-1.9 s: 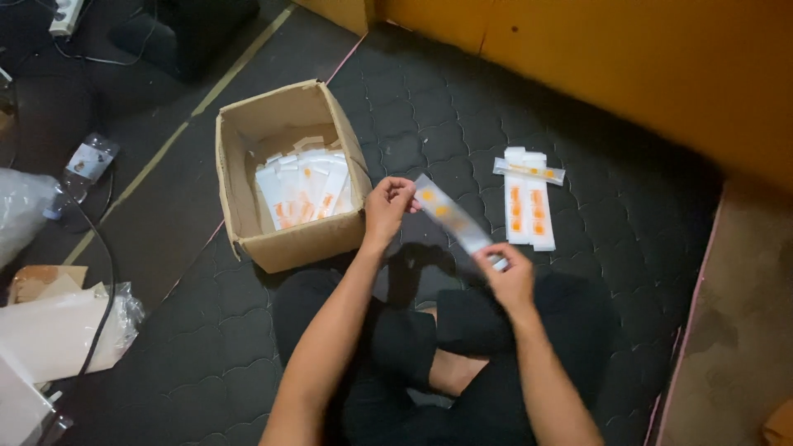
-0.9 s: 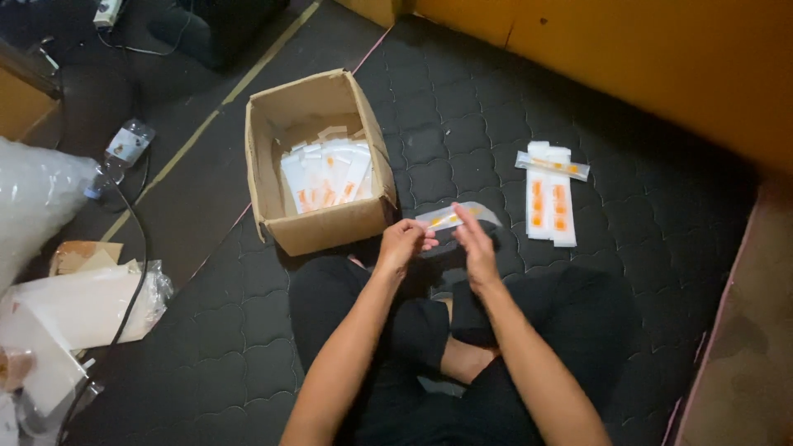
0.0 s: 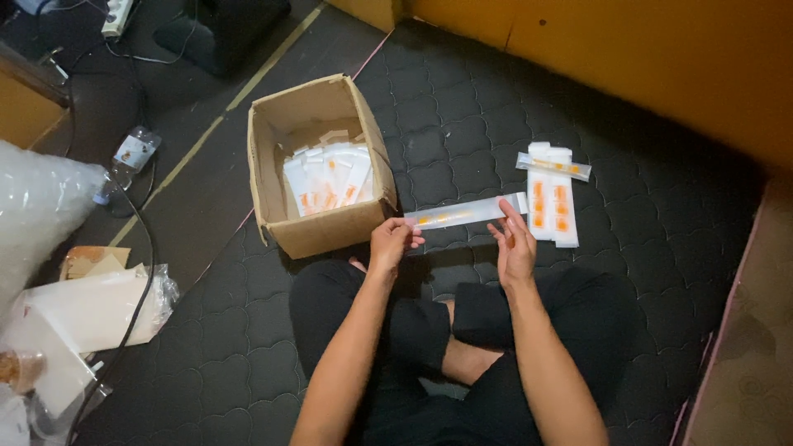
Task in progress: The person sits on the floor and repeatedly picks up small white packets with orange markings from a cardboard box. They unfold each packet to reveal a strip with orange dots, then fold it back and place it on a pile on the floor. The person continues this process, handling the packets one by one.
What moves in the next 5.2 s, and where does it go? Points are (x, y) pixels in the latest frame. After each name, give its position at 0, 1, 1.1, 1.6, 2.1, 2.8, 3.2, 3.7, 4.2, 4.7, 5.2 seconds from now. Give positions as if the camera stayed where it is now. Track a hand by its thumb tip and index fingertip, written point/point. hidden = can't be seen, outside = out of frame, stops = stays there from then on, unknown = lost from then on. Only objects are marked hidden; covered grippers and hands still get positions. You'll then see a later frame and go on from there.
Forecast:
translucent strip packet with orange dots: (463, 213) (463, 240) (459, 236) (452, 223) (451, 227) (451, 226) (449, 229) (446, 230) (450, 210) (448, 224) (446, 225)
left hand: (409, 227)/(411, 223) (455, 203)/(459, 218) (454, 201)/(455, 217) (445, 175)/(442, 193) (443, 179)/(443, 196) (446, 181)/(443, 194) (439, 180)/(444, 189) (450, 185)/(456, 187) (452, 187)/(461, 187) (440, 177)/(455, 177) (438, 178)/(452, 179)
right hand: (511, 218)/(506, 200) (457, 221)/(451, 213) (458, 218)/(450, 212) (463, 274)/(457, 266) (461, 278)/(455, 269) (459, 277)/(475, 264) (460, 277)/(467, 278) (449, 283)/(455, 280) (451, 208)/(440, 207) (464, 270)/(448, 267) (462, 269)/(447, 266)

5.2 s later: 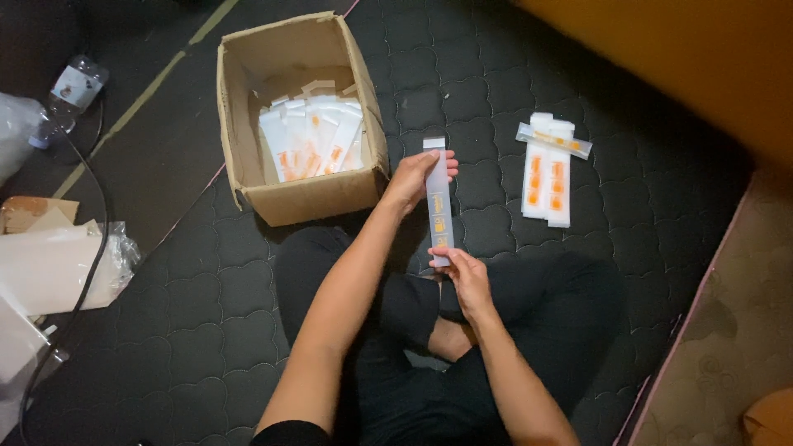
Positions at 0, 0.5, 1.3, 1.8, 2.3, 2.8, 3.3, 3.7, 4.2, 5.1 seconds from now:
translucent strip packet with orange dots: (439, 203) (439, 202) (439, 197) (457, 193) (449, 191) (451, 192) (462, 226) (449, 210) (442, 212) (441, 212)
left hand: (434, 151)/(448, 152) (436, 151)/(451, 150) (411, 195)/(412, 197) (413, 198)/(415, 199) (398, 193)/(399, 196) (398, 196)/(399, 200) (430, 267)/(428, 265) (449, 177)/(454, 187) (434, 142)/(436, 158) (432, 147)/(434, 162)
right hand: (453, 252)/(436, 248) (453, 252)/(437, 248) (427, 226)/(426, 201) (492, 201)/(485, 181) (515, 198)/(507, 180) (511, 197)/(507, 181) (482, 182)/(491, 168) (455, 194)/(445, 189) (441, 227)/(432, 214) (451, 266)/(448, 252)

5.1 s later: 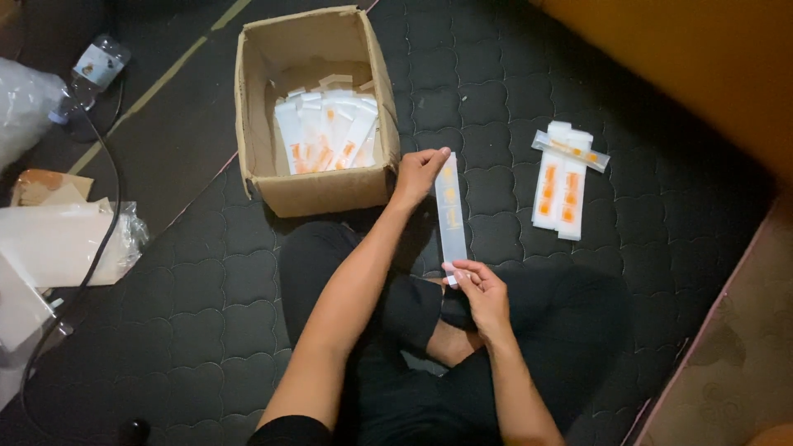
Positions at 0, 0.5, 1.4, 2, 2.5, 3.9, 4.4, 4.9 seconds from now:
translucent strip packet with orange dots: (451, 218) (450, 218) (482, 200) (474, 200) (480, 203) (479, 207) (485, 211) (490, 225)
left hand: (446, 152)/(448, 167) (443, 152)/(445, 169) (421, 193)/(422, 195) (428, 196)/(429, 196) (425, 201)/(425, 200) (417, 205)/(415, 200) (425, 204)/(433, 202) (453, 207)/(447, 194)
right hand: (457, 274)/(455, 259) (456, 274)/(454, 259) (536, 226)/(551, 213) (464, 209)/(462, 186) (520, 204)/(530, 191) (531, 202)/(528, 198) (540, 204)/(530, 191) (535, 175)/(494, 183)

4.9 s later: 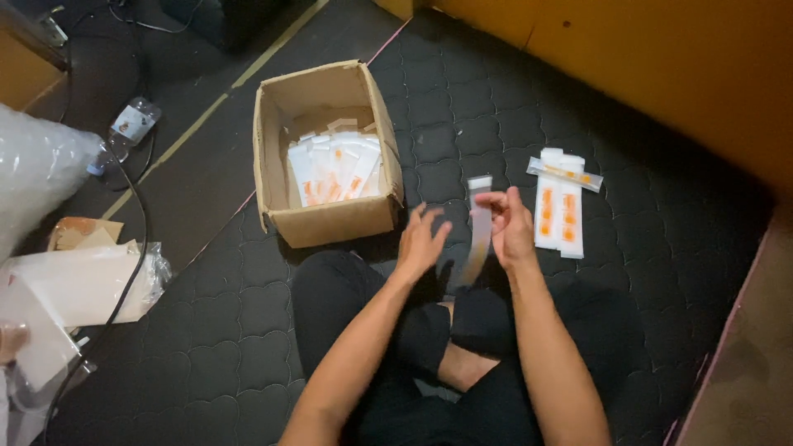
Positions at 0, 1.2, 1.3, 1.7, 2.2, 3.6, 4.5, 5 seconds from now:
translucent strip packet with orange dots: (480, 235) (441, 218) (440, 219) (441, 218) (422, 223) (500, 193) (507, 180) (510, 182)
narrow clear packet with orange print: (565, 175) (565, 175) (565, 175) (565, 175) (565, 175) (563, 144) (532, 167) (549, 160)
left hand: (447, 224)/(441, 212) (421, 164)/(437, 167) (419, 165)/(436, 166) (431, 183)/(442, 180) (419, 192)/(426, 185) (536, 179)/(524, 154) (561, 192)/(546, 168) (365, 125)/(360, 121)
right hand: (515, 187)/(480, 198) (457, 270)/(446, 266) (455, 273)/(444, 268) (454, 273)/(444, 267) (515, 218)/(523, 201) (594, 156)/(594, 159) (571, 163)/(580, 169) (456, 124)/(459, 114)

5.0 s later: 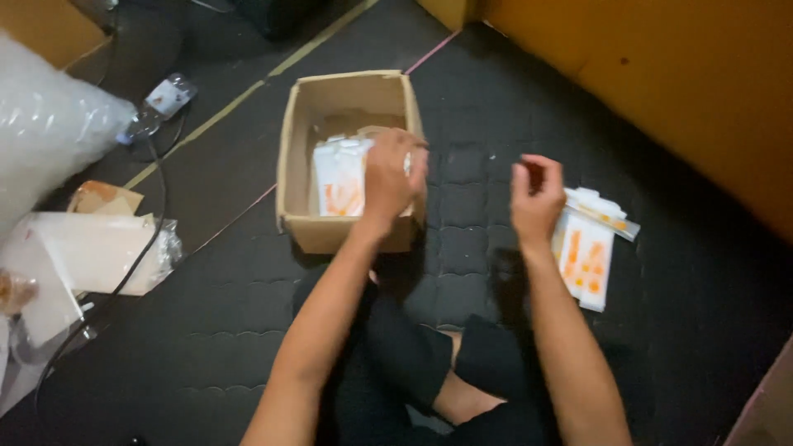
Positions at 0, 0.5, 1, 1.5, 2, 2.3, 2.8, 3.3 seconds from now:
translucent strip packet with orange dots: hidden hidden (375, 175) (343, 148) (444, 213) (481, 245) (498, 255) (494, 262)
left hand: (426, 151)/(421, 145) (327, 166)/(332, 152) (355, 177)/(346, 168) (343, 126)/(341, 126) (454, 194)/(453, 200) (446, 247)/(446, 243) (445, 257)/(449, 256) (437, 254)/(439, 253)
right hand: (520, 167)/(525, 158) (378, 156)/(382, 142) (375, 161)/(382, 151) (336, 141)/(342, 121) (446, 205)/(449, 206) (494, 237)/(505, 220) (468, 272)/(472, 249) (518, 273)/(514, 251)

